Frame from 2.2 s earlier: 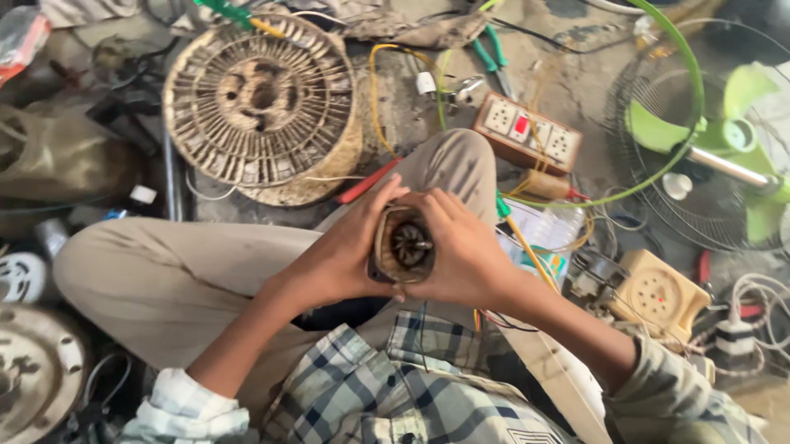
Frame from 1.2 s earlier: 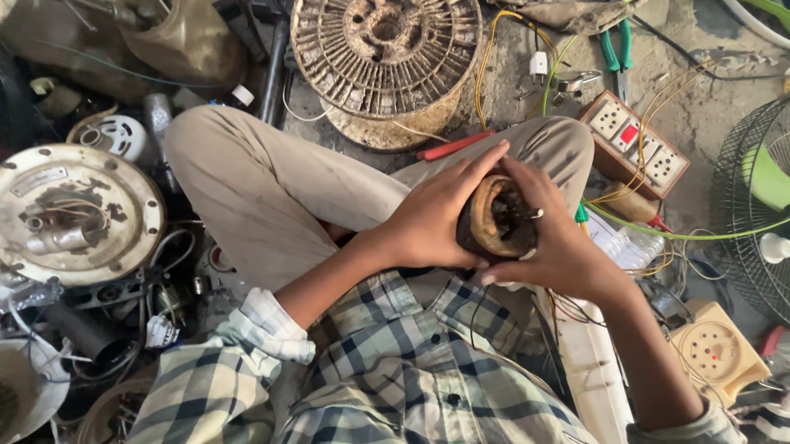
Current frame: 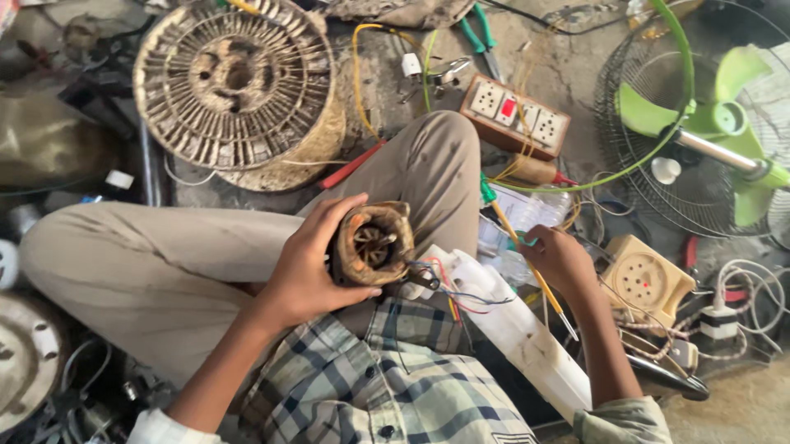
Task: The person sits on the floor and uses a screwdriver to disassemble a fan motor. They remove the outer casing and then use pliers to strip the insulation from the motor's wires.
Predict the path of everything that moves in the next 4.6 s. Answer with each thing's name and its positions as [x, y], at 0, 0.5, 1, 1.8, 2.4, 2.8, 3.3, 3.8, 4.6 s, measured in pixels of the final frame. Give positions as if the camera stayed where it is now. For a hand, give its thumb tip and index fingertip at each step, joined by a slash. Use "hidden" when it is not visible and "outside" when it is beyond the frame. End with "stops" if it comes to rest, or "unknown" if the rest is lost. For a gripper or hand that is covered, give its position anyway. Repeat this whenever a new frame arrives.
fan motor: [373, 244] [361, 256] [355, 256] [414, 250] [344, 268] [345, 257] [349, 267] [343, 271] [354, 276]
red-handled pliers: [352, 165] [352, 165] [352, 165] [352, 165] [347, 158] [344, 153] [340, 148] [457, 232] [426, 261]
tan insulating band: [375, 244] [363, 257] [357, 257] [420, 249] [349, 267] [348, 256] [353, 266] [346, 268] [359, 273]
left hand: [378, 291]/[365, 195] [370, 296]/[349, 198] [363, 302]/[346, 202] [414, 296]/[400, 193] [353, 312]/[331, 218] [354, 301]/[327, 211] [357, 314]/[331, 219] [360, 315]/[314, 213] [370, 320]/[323, 217]
right hand: [517, 250]/[526, 241] [688, 231]/[693, 240] [562, 325]/[566, 329] [468, 336]/[462, 325] [323, 208]/[313, 172] [343, 174]/[344, 165] [362, 161]/[358, 117] [463, 253]/[461, 214] [458, 281]/[461, 251]

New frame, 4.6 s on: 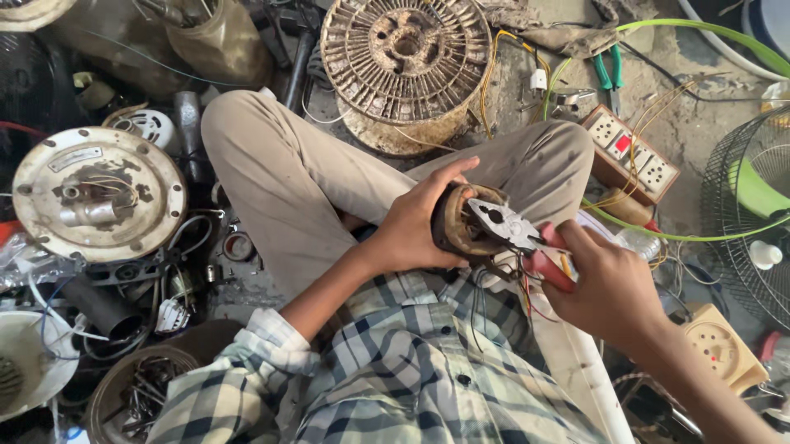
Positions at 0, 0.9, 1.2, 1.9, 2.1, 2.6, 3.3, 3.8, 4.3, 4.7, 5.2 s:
fan motor: [470, 222] [476, 224] [475, 223] [471, 223] [477, 215] [487, 207] [488, 213] [483, 210] [487, 217] [485, 216] [464, 215]
red-handled pliers: [525, 242] [524, 244] [518, 242] [657, 229] [593, 236] [536, 248] [586, 227] [537, 246] [739, 284] [585, 249] [657, 229]
tan insulating band: [475, 221] [480, 224] [479, 222] [475, 221] [481, 215] [491, 206] [492, 212] [487, 210] [491, 216] [490, 215] [468, 213]
left hand: [464, 268]/[469, 161] [467, 268]/[476, 174] [468, 262]/[476, 169] [466, 262]/[473, 170] [464, 260]/[469, 167] [478, 255]/[484, 161] [476, 255]/[485, 164] [479, 253]/[485, 162] [476, 256]/[481, 167] [468, 256]/[476, 168] [459, 259]/[454, 158]
right hand: [553, 266]/[567, 239] [542, 282]/[559, 252] [541, 275]/[549, 249] [566, 276]/[590, 260] [568, 282]/[591, 258] [551, 286]/[581, 273] [546, 276]/[580, 256] [545, 284]/[561, 256] [571, 284]/[586, 268] [555, 280]/[572, 254] [570, 303]/[583, 262]

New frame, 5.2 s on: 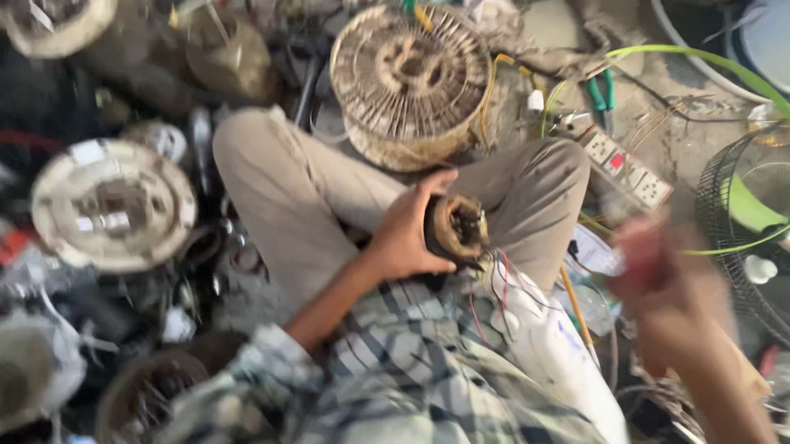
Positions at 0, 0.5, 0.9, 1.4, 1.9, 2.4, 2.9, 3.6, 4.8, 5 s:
fan motor: [457, 228] [462, 233] [455, 233] [444, 233] [444, 228] [447, 235] [449, 233] [449, 234] [528, 204] [515, 204]
red-handled pliers: [636, 244] [591, 266] [489, 265] [685, 259] [560, 242] [579, 250] [547, 255] [541, 256] [649, 295] [637, 293]
tan insulating band: [460, 227] [465, 232] [456, 233] [447, 232] [449, 225] [470, 221] [480, 225] [474, 215] [536, 205] [524, 204]
left hand: [452, 271]/[448, 175] [455, 271]/[458, 172] [453, 273]/[457, 175] [437, 272]/[435, 177] [448, 258]/[448, 171] [477, 217]/[457, 196] [469, 198]/[444, 204] [479, 217]/[443, 208] [514, 236]/[539, 171] [499, 234]/[527, 172]
right hand: [558, 315]/[569, 275] [511, 302]/[534, 278] [514, 297]/[524, 270] [542, 293]/[560, 269] [520, 268]/[541, 259] [543, 264]/[550, 267] [519, 268]/[524, 272] [514, 274]/[521, 273] [619, 293]/[622, 282] [604, 287]/[610, 279]

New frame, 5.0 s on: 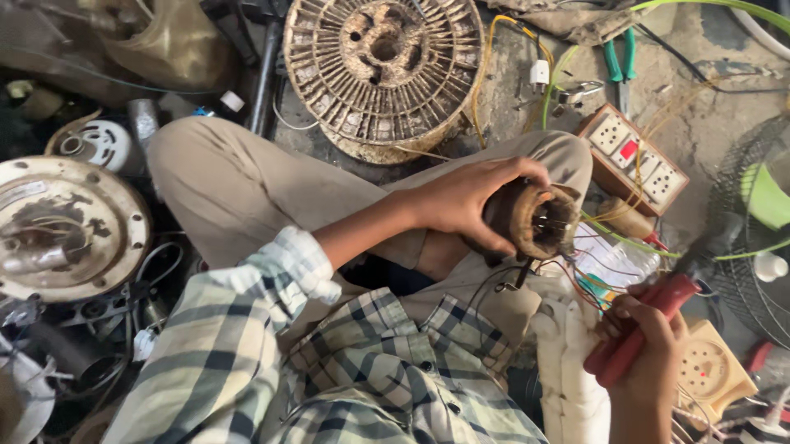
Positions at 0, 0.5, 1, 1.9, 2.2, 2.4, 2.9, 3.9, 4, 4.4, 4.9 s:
fan motor: [532, 220] [518, 207] [518, 211] [517, 210] [513, 204] [502, 213] [500, 214] [500, 212] [499, 212] [496, 213] [489, 210]
red-handled pliers: [667, 294] [639, 277] [535, 326] [438, 326] stops
tan insulating band: [543, 221] [527, 210] [526, 212] [527, 213] [525, 205] [514, 215] [511, 213] [512, 211] [510, 210] [504, 212] [534, 222]
left hand: [511, 256]/[549, 179] [499, 247]/[526, 159] [487, 249]/[537, 161] [493, 247]/[514, 158] [468, 175]/[475, 174] [468, 172]/[470, 181] [466, 171]/[464, 175] [460, 174]/[454, 182] [461, 176]/[455, 182] [460, 178]/[456, 181] [459, 171]/[454, 179]
right hand: [633, 305]/[640, 293] [602, 294]/[611, 280] [549, 369]/[555, 312] [516, 269]/[553, 164] [508, 252]/[541, 166] [510, 251]/[520, 173] [502, 251]/[519, 174] [477, 236]/[538, 198] [476, 239]/[533, 193] [472, 239]/[527, 190] [487, 233]/[553, 206]

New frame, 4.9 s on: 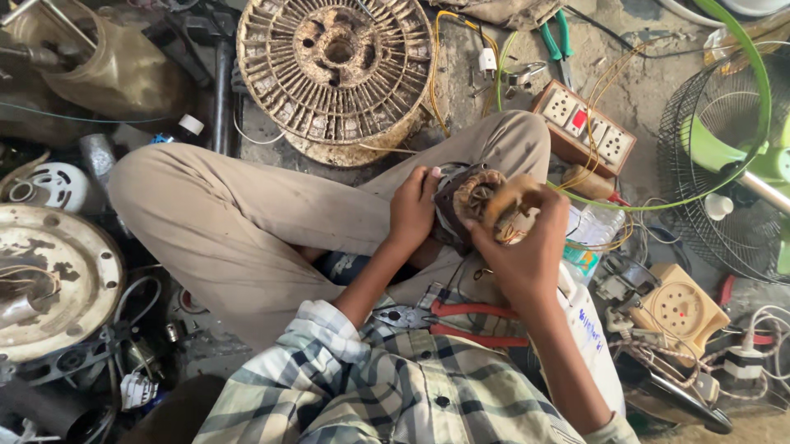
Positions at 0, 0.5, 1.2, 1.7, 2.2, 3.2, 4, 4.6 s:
fan motor: [470, 203] [480, 202] [475, 203] [468, 200] [459, 199] [456, 202] [513, 185] [512, 186]
tan insulating band: [515, 207] [566, 223] [593, 220] [477, 219] [473, 217] [729, 205] hidden hidden
left hand: [437, 170]/[433, 178] [442, 171]/[435, 179] [445, 170]/[434, 180] [441, 178]/[441, 175] [423, 195]/[429, 177] [428, 174]/[428, 186] [473, 155]/[455, 184] [446, 186]/[433, 205]
right hand: [473, 224]/[530, 189] [535, 232]/[571, 210] [652, 198]/[639, 166] [529, 261]/[523, 245] [511, 241]/[525, 244] [734, 205]/[732, 202] [536, 230]/[555, 170] [538, 222]/[555, 171]

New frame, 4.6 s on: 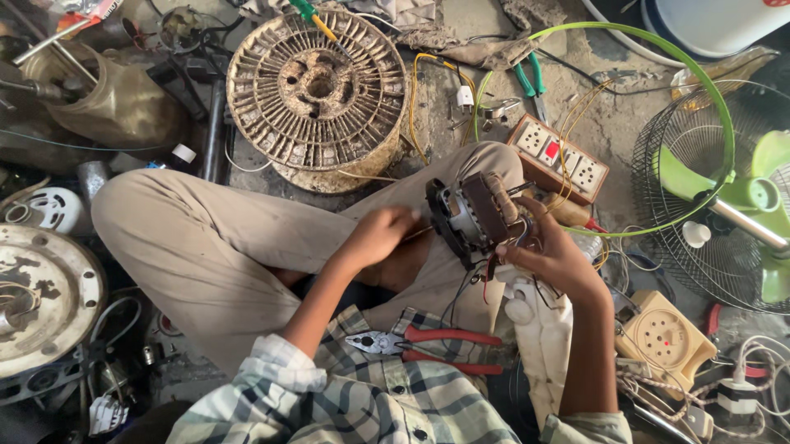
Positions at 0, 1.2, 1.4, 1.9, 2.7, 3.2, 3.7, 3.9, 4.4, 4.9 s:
fan motor: [478, 215] [483, 208] [483, 208] [487, 205] [491, 197] [491, 204] [456, 222] [440, 227] [435, 226] [445, 230]
left hand: [415, 214]/[404, 232] [417, 237]/[412, 241] [418, 234]/[414, 235] [424, 230]/[424, 240] [418, 223]/[423, 245] [417, 232]/[412, 246] [387, 244]/[390, 243] [382, 244]/[389, 238] [452, 273]/[421, 178] [455, 265]/[422, 196]
right hand: [501, 250]/[518, 200] [516, 230]/[512, 207] [518, 232]/[515, 203] [521, 226]/[528, 190] [595, 198]/[585, 196] [513, 236]/[495, 153] [478, 252]/[447, 179] [464, 251]/[431, 187] [450, 262]/[428, 183] [469, 210]/[490, 204]

